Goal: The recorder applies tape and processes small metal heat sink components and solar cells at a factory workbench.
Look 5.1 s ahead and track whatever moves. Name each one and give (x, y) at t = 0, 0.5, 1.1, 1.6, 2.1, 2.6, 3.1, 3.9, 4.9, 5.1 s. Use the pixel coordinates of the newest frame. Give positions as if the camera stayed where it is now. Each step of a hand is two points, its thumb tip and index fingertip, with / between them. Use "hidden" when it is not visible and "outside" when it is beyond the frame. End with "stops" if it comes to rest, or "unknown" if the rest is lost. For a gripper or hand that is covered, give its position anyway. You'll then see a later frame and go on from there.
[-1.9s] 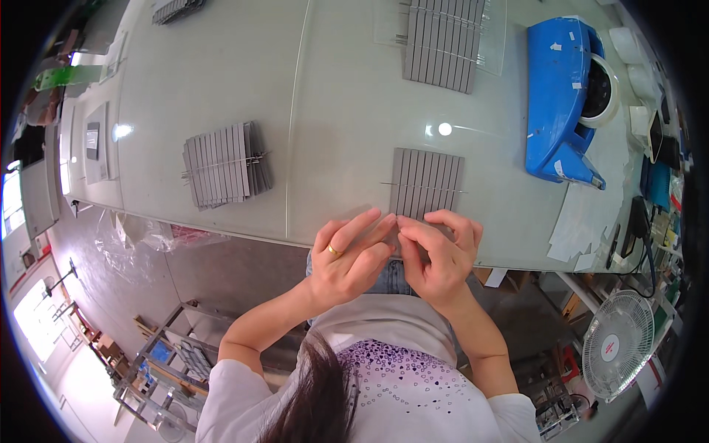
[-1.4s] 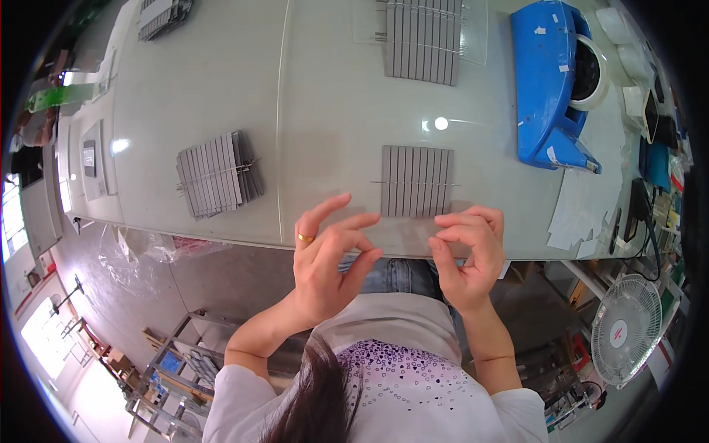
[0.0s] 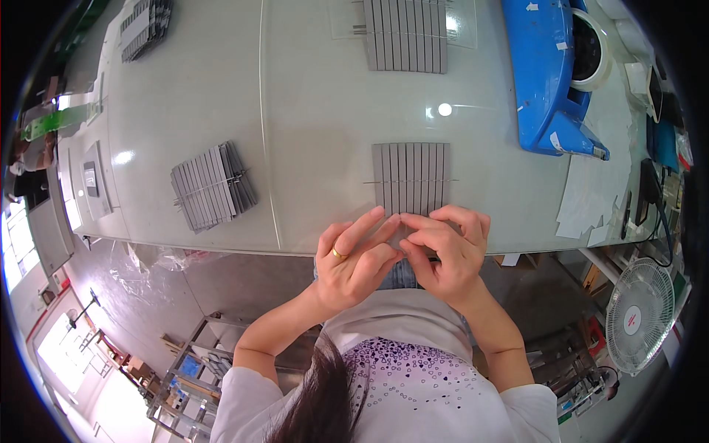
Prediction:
piece of clear tape: (401, 248) (404, 248) (413, 210) (410, 183) (409, 183) (407, 184) (409, 183) hidden hidden hidden
left hand: (397, 246)/(384, 254) (402, 248)/(389, 253) (390, 217)/(375, 217) (380, 187)/(367, 189) (380, 187)/(369, 189) (382, 186)/(359, 174) (377, 184)/(355, 173) (372, 183)/(356, 170) (368, 218)/(379, 187) (370, 220)/(375, 186)
right hand: (403, 240)/(416, 240) (407, 238)/(420, 239) (435, 212)/(451, 215) (435, 185)/(450, 194) unknown

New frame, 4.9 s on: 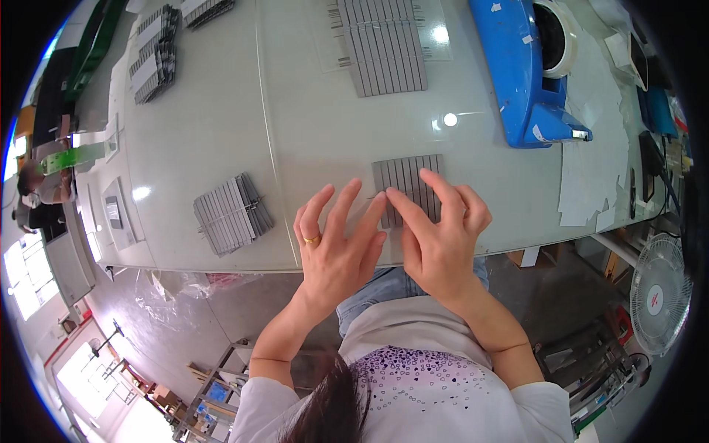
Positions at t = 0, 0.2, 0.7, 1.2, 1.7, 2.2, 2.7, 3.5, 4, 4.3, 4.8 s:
gray striped solar cell: (409, 189) (409, 189) (409, 189) (394, 274) (226, 216) (230, 215) (208, 201) stops
left hand: (376, 232)/(382, 202) (378, 234)/(379, 202) (404, 237)/(387, 188) (376, 283)/(385, 264) (234, 235)/(219, 207) (251, 244)/(214, 173) (261, 235)/(228, 164) (436, 268)/(441, 229) (364, 178)/(358, 165) (355, 144)/(351, 138) (349, 132)/(343, 127)
right hand: (416, 223)/(397, 197) (418, 224)/(397, 197) (487, 219)/(476, 191) (501, 209)/(493, 187) (488, 203)/(481, 179) (440, 174)/(424, 139) (445, 112)/(432, 74) outside (456, 85)/(451, 64) (452, 106)/(442, 91) (463, 111)/(462, 103)

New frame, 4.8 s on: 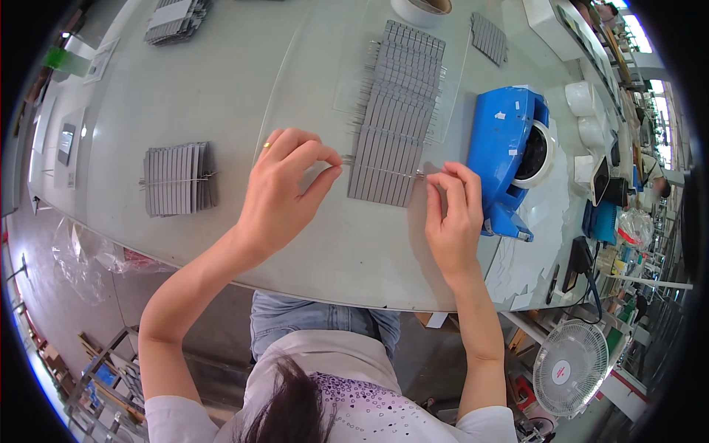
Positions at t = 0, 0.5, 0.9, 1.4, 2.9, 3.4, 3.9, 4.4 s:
gray striped solar cell: (384, 171) (385, 171) (383, 171) (396, 206) (379, 253) stops
left hand: (333, 170)/(331, 164) (324, 216)/(327, 209) (325, 219)/(328, 209) (330, 239)/(335, 224) (337, 286)/(344, 252) (338, 294)/(345, 255) stops
right hand: (432, 186)/(435, 179) (427, 183)/(431, 180) (425, 182)/(427, 179) (430, 227)/(433, 224) (406, 250)/(405, 239) (407, 249)/(405, 240) (419, 255)/(418, 243) (406, 250)/(404, 240)

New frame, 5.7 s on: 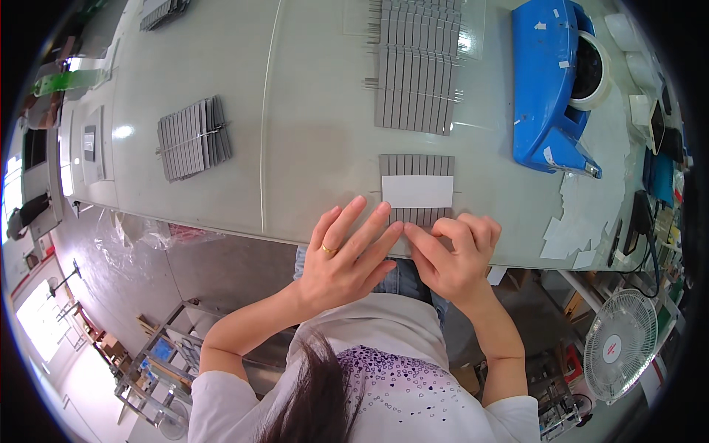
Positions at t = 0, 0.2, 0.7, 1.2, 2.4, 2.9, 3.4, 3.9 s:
piece of clear tape: hidden hidden hidden hidden (570, 192) (449, 260) (416, 253) (413, 251)
left hand: (389, 260)/(399, 229) (385, 260)/(395, 231) (380, 259)/(392, 229) (375, 257)/(390, 230) (570, 181)/(567, 180) (426, 263)/(420, 256) (398, 257)/(401, 258) (400, 250)/(401, 255)
right hand: (417, 239)/(409, 231) (415, 240)/(407, 230) (413, 241)/(403, 232) (417, 240)/(406, 230) (555, 214)/(556, 216) (473, 254)/(478, 253) (421, 242)/(424, 242) (420, 243)/(422, 243)

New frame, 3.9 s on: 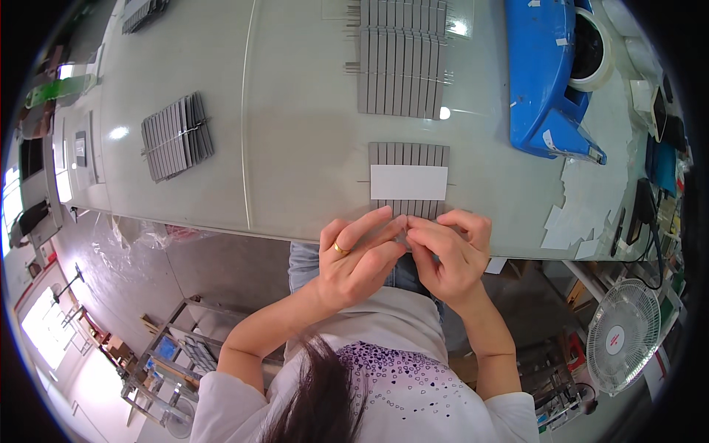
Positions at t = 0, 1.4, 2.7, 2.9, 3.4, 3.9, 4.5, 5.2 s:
gray striped solar cell: (409, 181) (409, 181) (409, 181) (409, 181) (409, 181) (409, 181) (148, 44) (141, 2)
white paper strip: (409, 183) (409, 183) (409, 183) (409, 183) (409, 183) (409, 183) (151, 39) outside
piece of clear tape: (407, 243) (411, 246) (406, 199) hidden hidden hidden hidden hidden
left hand: (393, 242)/(393, 248) (390, 247)/(395, 251) (367, 201)/(345, 188) (358, 208)/(342, 193) (359, 232)/(366, 199) (401, 237)/(388, 184) (140, 76)/(145, 49) (131, 34)/(129, 8)
right hand: (414, 234)/(415, 234) (420, 235)/(422, 237) (443, 203)/(458, 203) (452, 209)/(457, 200) (381, 246)/(392, 200) (466, 243)/(477, 203) (479, 230)/(490, 192) (459, 207)/(472, 172)

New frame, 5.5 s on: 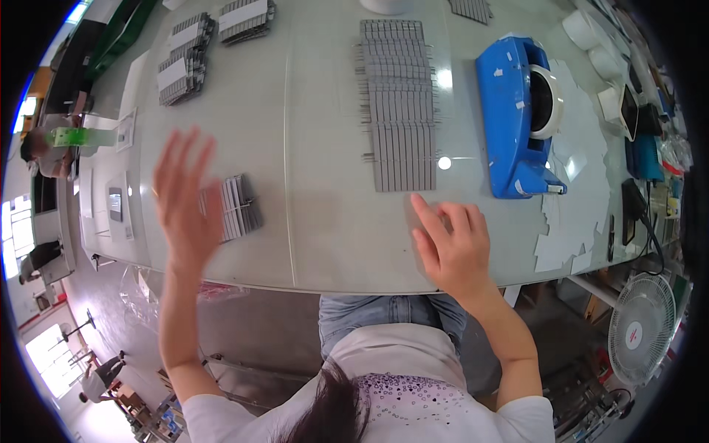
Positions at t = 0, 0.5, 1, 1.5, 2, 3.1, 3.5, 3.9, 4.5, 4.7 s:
gray striped solar cell: (403, 157) (402, 157) (407, 223) (410, 239) stops
piece of clear tape: hidden hidden hidden hidden (561, 206) (436, 277) (429, 282) (428, 283) (428, 285) (427, 292)
left hand: (210, 175)/(211, 139) (380, 288)/(389, 271) (373, 288)/(384, 273) (480, 250)/(492, 234) (531, 191)/(535, 191) (414, 290)/(415, 289) (416, 285)/(419, 288) (411, 284)/(416, 288) (412, 286)/(416, 289) (403, 293)/(403, 295)
right hand: (425, 232)/(420, 200) (414, 223)/(408, 193) (415, 279)/(413, 253) (550, 177)/(551, 169) (543, 241)/(544, 240) (452, 267)/(455, 263) (431, 278)/(436, 276) (433, 277)/(436, 276) (434, 279)/(438, 280) (440, 281)/(446, 281)

